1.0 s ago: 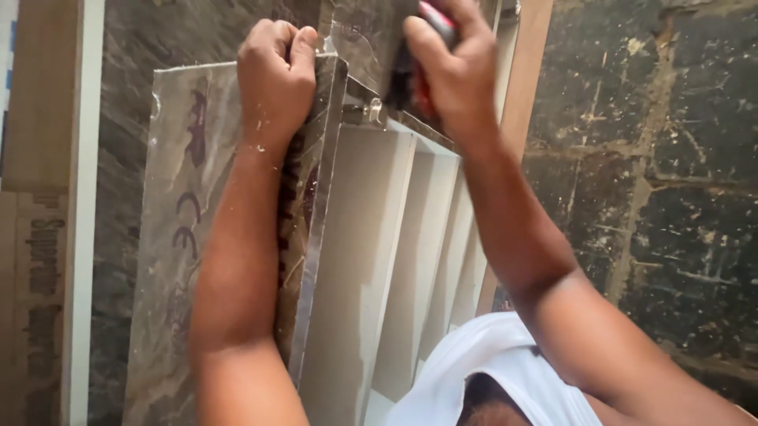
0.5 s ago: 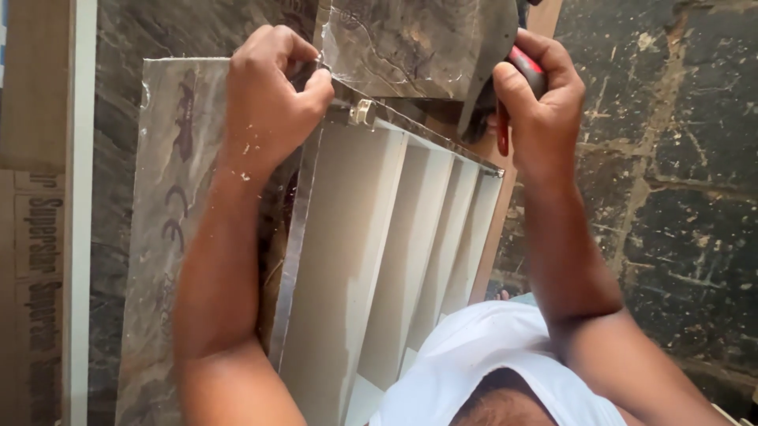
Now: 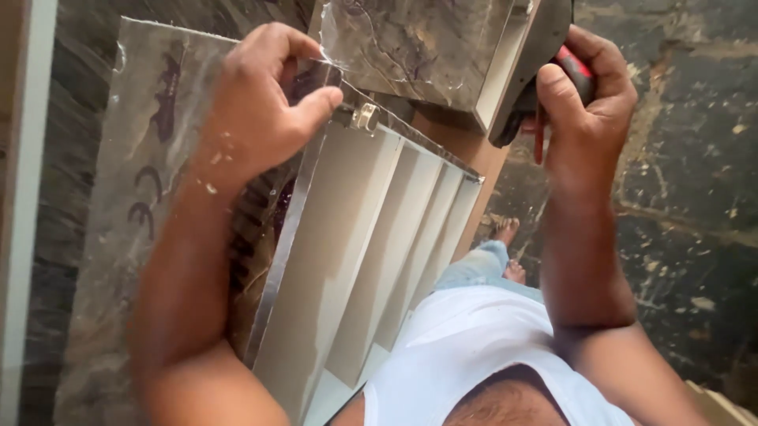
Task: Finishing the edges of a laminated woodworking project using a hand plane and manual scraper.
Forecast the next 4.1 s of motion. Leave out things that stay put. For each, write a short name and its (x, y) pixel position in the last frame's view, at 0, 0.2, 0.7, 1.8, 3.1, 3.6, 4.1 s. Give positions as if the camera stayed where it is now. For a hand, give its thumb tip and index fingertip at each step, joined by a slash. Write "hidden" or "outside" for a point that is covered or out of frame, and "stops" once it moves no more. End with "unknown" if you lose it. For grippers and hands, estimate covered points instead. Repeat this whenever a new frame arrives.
black and red hand plane: (545, 65) (523, 28) outside (333, 82) outside outside outside
left hand: (329, 83)/(311, 55) (328, 82)/(314, 75) (338, 101)/(317, 104) (348, 74)/(320, 96) (326, 64)/(316, 79) (310, 99)/(311, 132) (304, 80)/(294, 85)
right hand: (551, 69)/(558, 41) (530, 25)/outside outside (352, 51)/(337, 58) outside outside outside

